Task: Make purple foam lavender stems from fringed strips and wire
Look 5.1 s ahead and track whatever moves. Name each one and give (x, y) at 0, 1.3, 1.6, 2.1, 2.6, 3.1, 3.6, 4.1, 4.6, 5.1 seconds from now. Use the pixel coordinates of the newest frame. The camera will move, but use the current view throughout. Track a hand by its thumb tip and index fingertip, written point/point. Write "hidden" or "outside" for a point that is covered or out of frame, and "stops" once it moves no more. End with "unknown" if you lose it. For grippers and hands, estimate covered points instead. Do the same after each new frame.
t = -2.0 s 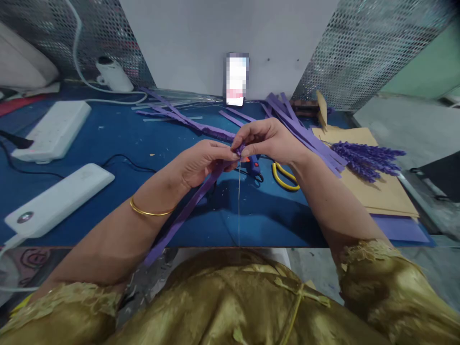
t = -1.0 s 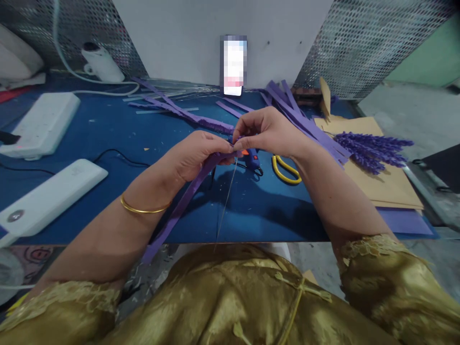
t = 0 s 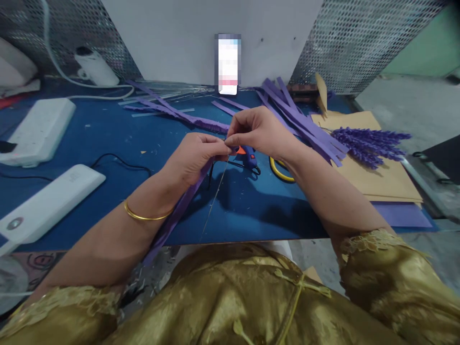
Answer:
purple fringed foam strip on a wire stem: (210, 165) (194, 146) (198, 135) (196, 141) (199, 142) (199, 144) (200, 146) (201, 150) stops
blue hot glue gun: (249, 155) (249, 155) (249, 155) (249, 155) (249, 155) (249, 155) (248, 149) (252, 132) (289, 110) (248, 150)
left hand: (233, 150)/(230, 153) (218, 113)/(207, 126) (200, 95)/(205, 108) (213, 110)/(208, 112) (208, 105)/(206, 109) (218, 112)/(218, 120) (216, 117)/(216, 122) stops
right hand: (220, 143)/(229, 141) (212, 139)/(212, 148) (217, 132)/(218, 142) (217, 135)/(216, 146) (218, 138)/(217, 148) (220, 137)/(222, 149) (242, 145)/(260, 157) (247, 139)/(256, 142) (265, 123)/(265, 127) (235, 163)/(248, 162)

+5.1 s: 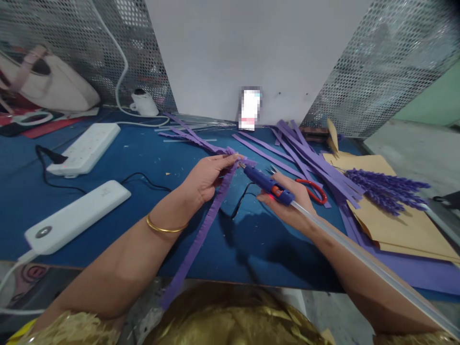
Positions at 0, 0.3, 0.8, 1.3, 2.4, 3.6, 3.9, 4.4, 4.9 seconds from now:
blue hot glue gun: (267, 183) (267, 185) (266, 185) (265, 185) (264, 189) (260, 194) (259, 195) (273, 186) (283, 168)
right hand: (257, 196)/(268, 195) (256, 195)/(270, 195) (256, 195)/(273, 196) (255, 195)/(275, 197) (255, 198)/(276, 201) (252, 202)/(274, 205) (251, 203)/(273, 205) (259, 199)/(274, 200) (275, 162)/(271, 171)

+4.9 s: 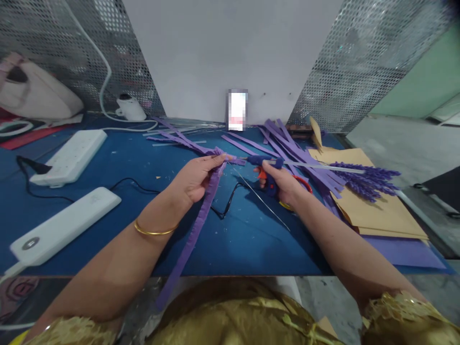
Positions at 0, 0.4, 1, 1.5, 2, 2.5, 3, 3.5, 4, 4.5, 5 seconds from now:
purple fringed foam strip on a wire stem: (216, 176) (220, 179) (232, 169) (230, 178) (232, 178) (231, 177) (227, 180) (226, 183) (226, 175) (229, 174) (231, 177)
blue hot glue gun: (269, 165) (249, 172) (256, 174) stops
left hand: (233, 155)/(230, 158) (237, 160)/(237, 161) (250, 149)/(245, 157) (251, 160)/(246, 169) (247, 162)/(246, 169) (247, 162)/(247, 167) (247, 165)/(247, 168) (245, 169)/(247, 172) (244, 162)/(241, 165) (243, 162)/(240, 168) (244, 165)/(242, 169)
right hand: (261, 160)/(259, 169) (245, 180)/(245, 178) (240, 142)/(233, 146) (239, 154)/(237, 159) (244, 149)/(244, 157) (240, 151)/(244, 162) (233, 155)/(246, 159) (229, 159)/(244, 161) (238, 153)/(233, 157) (240, 154)/(242, 159) (234, 159)/(249, 160)

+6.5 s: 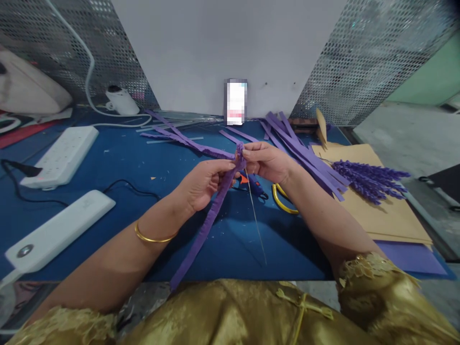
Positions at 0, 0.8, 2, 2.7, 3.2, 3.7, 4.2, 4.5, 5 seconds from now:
purple fringed foam strip on a wire stem: (229, 179) (228, 182) (226, 184) (224, 184) (231, 180) (229, 184) (228, 184) (225, 189) (225, 184)
left hand: (239, 165)/(240, 168) (242, 169)/(234, 175) (243, 172)/(241, 173) (243, 170)/(238, 171) (241, 166)/(239, 170) (243, 171)/(241, 175) (245, 171)/(242, 173) (245, 174)/(244, 172) (243, 171)/(242, 171)
right hand: (241, 155)/(241, 158) (233, 162)/(248, 163) (226, 161)/(245, 162) (224, 158)/(232, 163) (237, 152)/(238, 159) (230, 160)/(247, 164) (226, 161)/(249, 161) (223, 162)/(248, 163) (229, 152)/(235, 161)

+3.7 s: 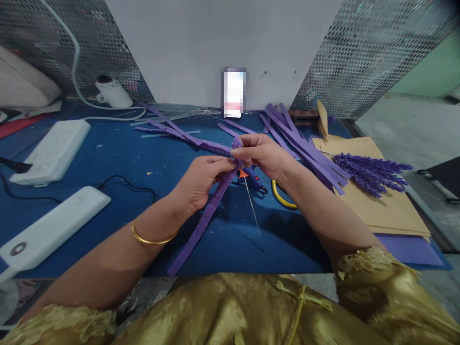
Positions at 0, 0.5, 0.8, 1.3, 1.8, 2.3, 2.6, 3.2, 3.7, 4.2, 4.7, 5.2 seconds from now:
purple fringed foam strip on a wire stem: (226, 178) (225, 179) (222, 183) (223, 179) (221, 177) (210, 165) (215, 156) (217, 154) (217, 154) (219, 153) (218, 154) (208, 163)
left hand: (241, 165)/(238, 169) (242, 164)/(239, 167) (243, 168)/(242, 166) (240, 165)/(240, 165) (241, 164)/(241, 164) (224, 144)/(225, 146) (218, 147)/(217, 138) (209, 136)/(209, 150) (218, 140)/(216, 141) (176, 114)/(185, 147) (218, 134)/(219, 140) (227, 145)/(213, 154)
right hand: (227, 154)/(245, 157) (222, 155)/(247, 154) (220, 156)/(246, 156) (226, 145)/(232, 155) (222, 147)/(230, 157) (221, 159)/(225, 165) (226, 148)/(228, 155) (225, 147)/(228, 155) (226, 146)/(228, 155) (229, 145)/(231, 154) (226, 147)/(228, 156) (220, 158)/(222, 165)

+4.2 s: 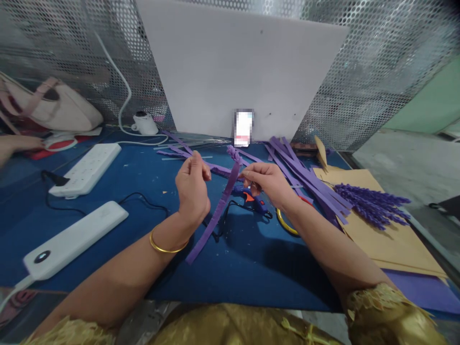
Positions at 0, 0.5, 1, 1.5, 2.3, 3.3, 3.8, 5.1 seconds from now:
purple fringed foam strip on a wire stem: (232, 178) (232, 179) (223, 187) (223, 187) (222, 188) (245, 216) (246, 219) (216, 204)
blue hot glue gun: (256, 200) (256, 200) (256, 200) (256, 200) (256, 200) hidden hidden (265, 181)
left hand: (205, 149)/(206, 173) (234, 164)/(233, 168) (240, 173)/(228, 179) (240, 171)/(229, 177) (237, 168)/(233, 172) (265, 204)/(256, 205) (264, 210)/(258, 215) (225, 191)/(225, 188)
right hand: (242, 173)/(242, 180) (240, 174)/(240, 181) (234, 183)/(234, 189) (233, 183)/(235, 189) (234, 184)/(235, 189) (257, 197)/(252, 194) (255, 202)/(249, 198) (259, 193)/(265, 196)

